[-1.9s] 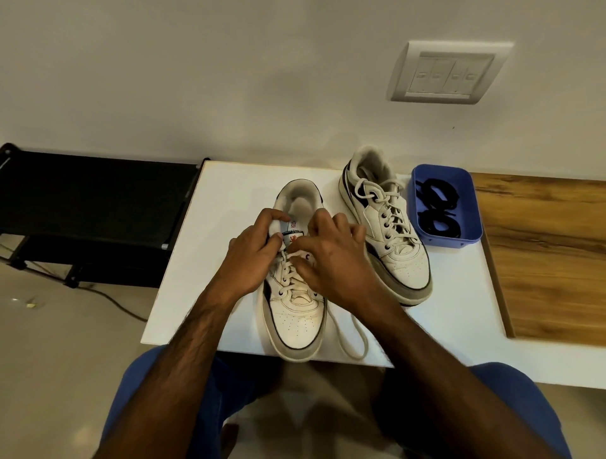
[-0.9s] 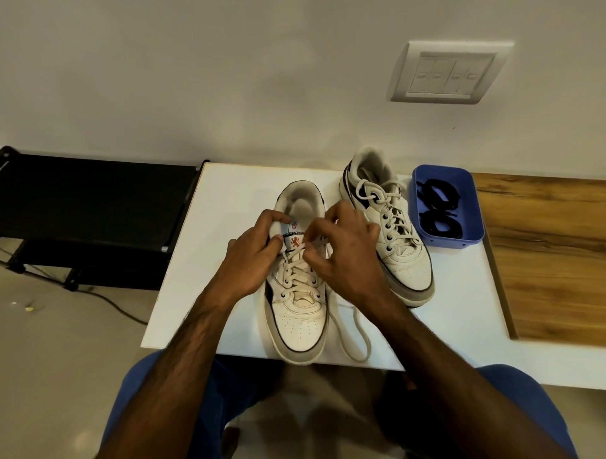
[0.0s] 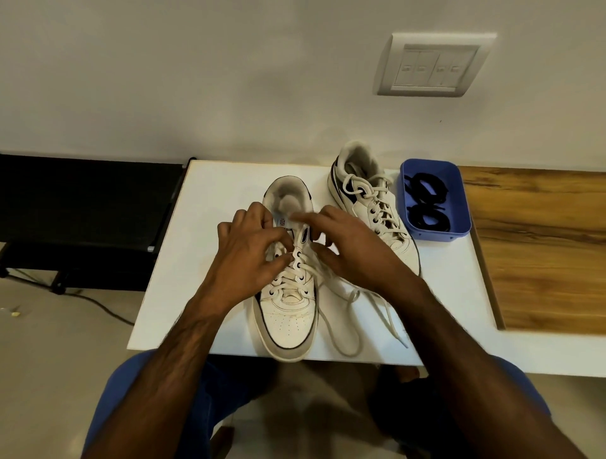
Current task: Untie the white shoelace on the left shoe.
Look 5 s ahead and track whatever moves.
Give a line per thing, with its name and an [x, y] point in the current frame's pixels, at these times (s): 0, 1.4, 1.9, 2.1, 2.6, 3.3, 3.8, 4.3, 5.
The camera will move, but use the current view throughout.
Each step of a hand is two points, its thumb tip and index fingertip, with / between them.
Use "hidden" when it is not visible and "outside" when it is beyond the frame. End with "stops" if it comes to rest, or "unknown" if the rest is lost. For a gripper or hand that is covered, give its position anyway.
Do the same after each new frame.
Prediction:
white sneaker: [286, 270] [287, 269] [288, 269] [287, 269] [287, 270] [287, 269] [287, 269] [286, 270] [291, 253]
white shoelace: [299, 274] [299, 273] [296, 270] [298, 273] [295, 269] [293, 265] [287, 271] [289, 275] [287, 264]
left hand: [291, 257]/[290, 248] [290, 245]/[290, 244] [284, 246]/[286, 229] [294, 252]/[293, 251] [280, 237]/[278, 219] [277, 234]/[277, 217] [216, 205]/[222, 210] [252, 220]/[238, 204] [276, 231]/[274, 201]
right hand: [312, 247]/[292, 218] [323, 241]/[308, 231] [325, 240]/[308, 230] [324, 241]/[309, 231] [325, 241]/[308, 231] [325, 241]/[308, 230] [326, 240]/[309, 230] [311, 241]/[297, 234] [285, 250]/[287, 248]

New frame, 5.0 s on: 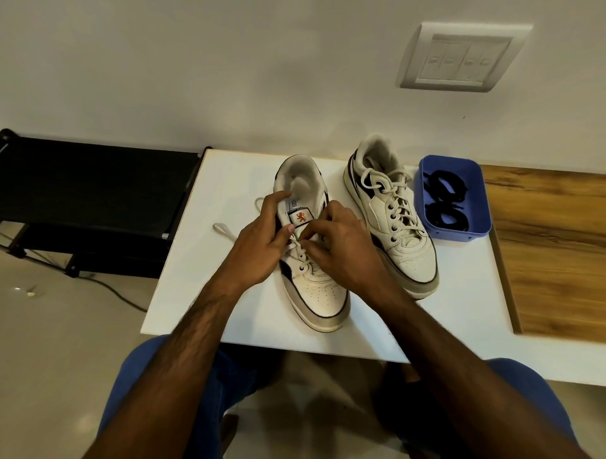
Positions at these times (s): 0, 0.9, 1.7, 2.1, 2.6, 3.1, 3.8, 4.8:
white shoelace: [302, 256] [316, 249] [317, 251] [302, 261] [311, 252] [322, 251] [313, 253] [313, 258]
left hand: [292, 222]/[291, 192] [289, 221]/[291, 190] [287, 221]/[290, 190] [290, 220]/[290, 189] [290, 221]/[290, 191] [288, 221]/[289, 191] [289, 221]/[289, 191] [300, 243]/[285, 238]
right hand: [300, 243]/[302, 241] [342, 218]/[337, 222] [343, 213]/[344, 213] [301, 246]/[299, 235] [315, 229]/[314, 217] [349, 212]/[349, 214] [324, 220]/[326, 220] [327, 216]/[342, 235]

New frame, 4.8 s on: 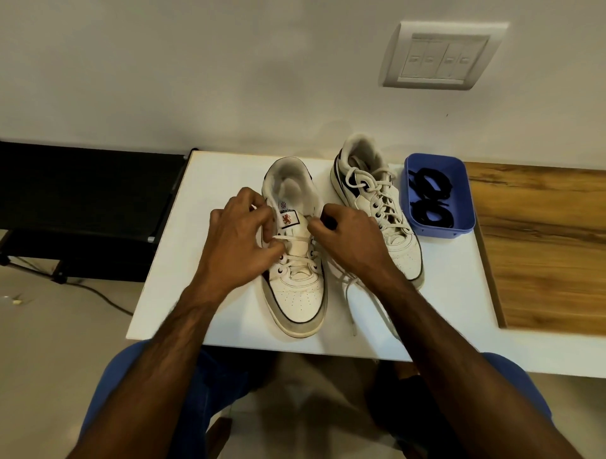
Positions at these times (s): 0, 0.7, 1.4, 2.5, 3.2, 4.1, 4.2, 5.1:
left hand: [284, 244]/[270, 239] [250, 217]/[242, 212] [246, 214]/[240, 208] [295, 241]/[292, 235] [294, 235]/[290, 234] [288, 233]/[269, 195] [280, 233]/[269, 193] [278, 235]/[277, 196]
right hand: [311, 216]/[326, 235] [316, 217]/[327, 236] [315, 217]/[323, 235] [315, 217]/[327, 235] [314, 218]/[325, 235] [290, 254]/[288, 252] [285, 257]/[283, 255] [309, 244]/[316, 242]

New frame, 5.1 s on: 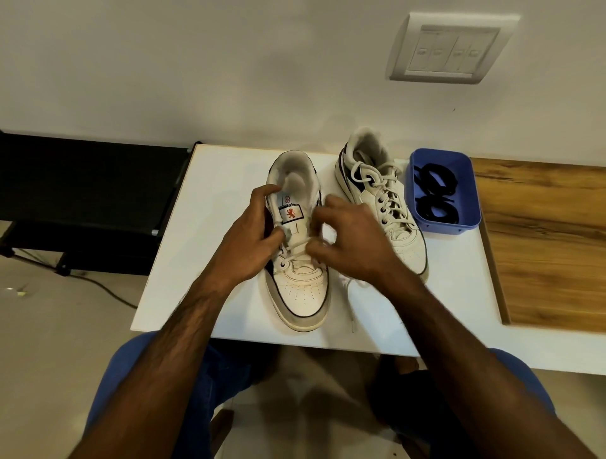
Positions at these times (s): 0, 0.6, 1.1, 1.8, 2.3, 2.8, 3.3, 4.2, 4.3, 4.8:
white shoelace: [302, 257] [292, 255] [296, 256] [291, 256] [324, 249] [287, 258] [343, 253] [304, 262] [298, 256] [299, 258]
left hand: [282, 228]/[282, 189] [284, 224]/[281, 186] [284, 224]/[282, 187] [284, 223]/[282, 187] [281, 224]/[281, 188] [284, 223]/[280, 187] [290, 230]/[291, 200] [298, 247]/[285, 241] [285, 242]/[270, 237] [295, 238]/[285, 232]
right hand: [314, 237]/[321, 236] [293, 252]/[291, 243] [301, 245]/[299, 229] [300, 248]/[293, 230] [339, 208]/[342, 203] [296, 248]/[294, 241] [375, 200]/[379, 202] [304, 227]/[320, 226] [308, 225]/[321, 224] [309, 226]/[322, 228]

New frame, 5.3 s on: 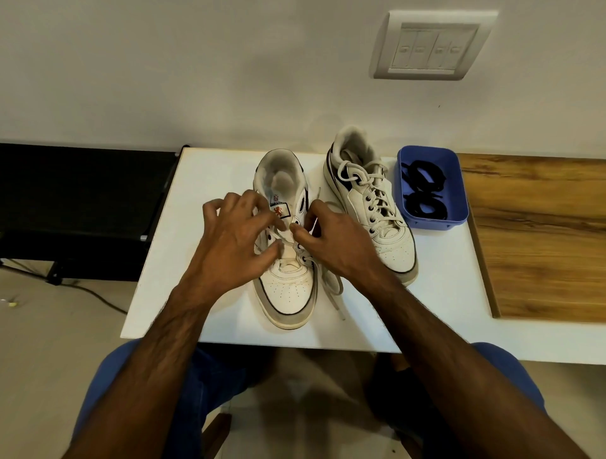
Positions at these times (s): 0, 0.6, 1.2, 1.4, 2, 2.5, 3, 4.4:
white shoelace: [287, 255] [274, 246] [267, 245] [289, 259] [275, 248] [275, 243] [257, 262] [280, 260]
left hand: [279, 242]/[277, 227] [247, 221]/[246, 211] [227, 207]/[218, 208] [281, 240]/[279, 220] [246, 217]/[240, 207] [247, 214]/[238, 214] [200, 215]/[195, 219] [278, 230]/[270, 233]
right hand: [292, 225]/[311, 227] [304, 223]/[312, 230] [306, 223]/[314, 230] [306, 223]/[313, 229] [306, 223]/[314, 229] [305, 224]/[313, 230] [303, 224]/[312, 230] [287, 263]/[294, 256]

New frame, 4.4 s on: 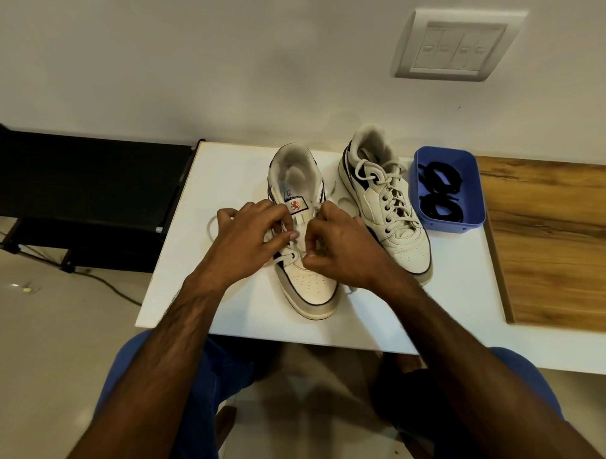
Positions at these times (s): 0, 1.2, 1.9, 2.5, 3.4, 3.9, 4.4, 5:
white shoelace: [295, 256] [287, 258] [318, 249] [288, 257] [290, 256] [305, 251] [285, 261] [285, 259]
left hand: [295, 227]/[286, 229] [277, 255]/[286, 245] stops
right hand: [303, 259]/[309, 253] [294, 251]/[287, 246] [333, 220]/[331, 219] [293, 249]/[290, 245] [301, 252]/[302, 244] [324, 233]/[331, 227] [304, 257]/[299, 249] [305, 251]/[299, 246]

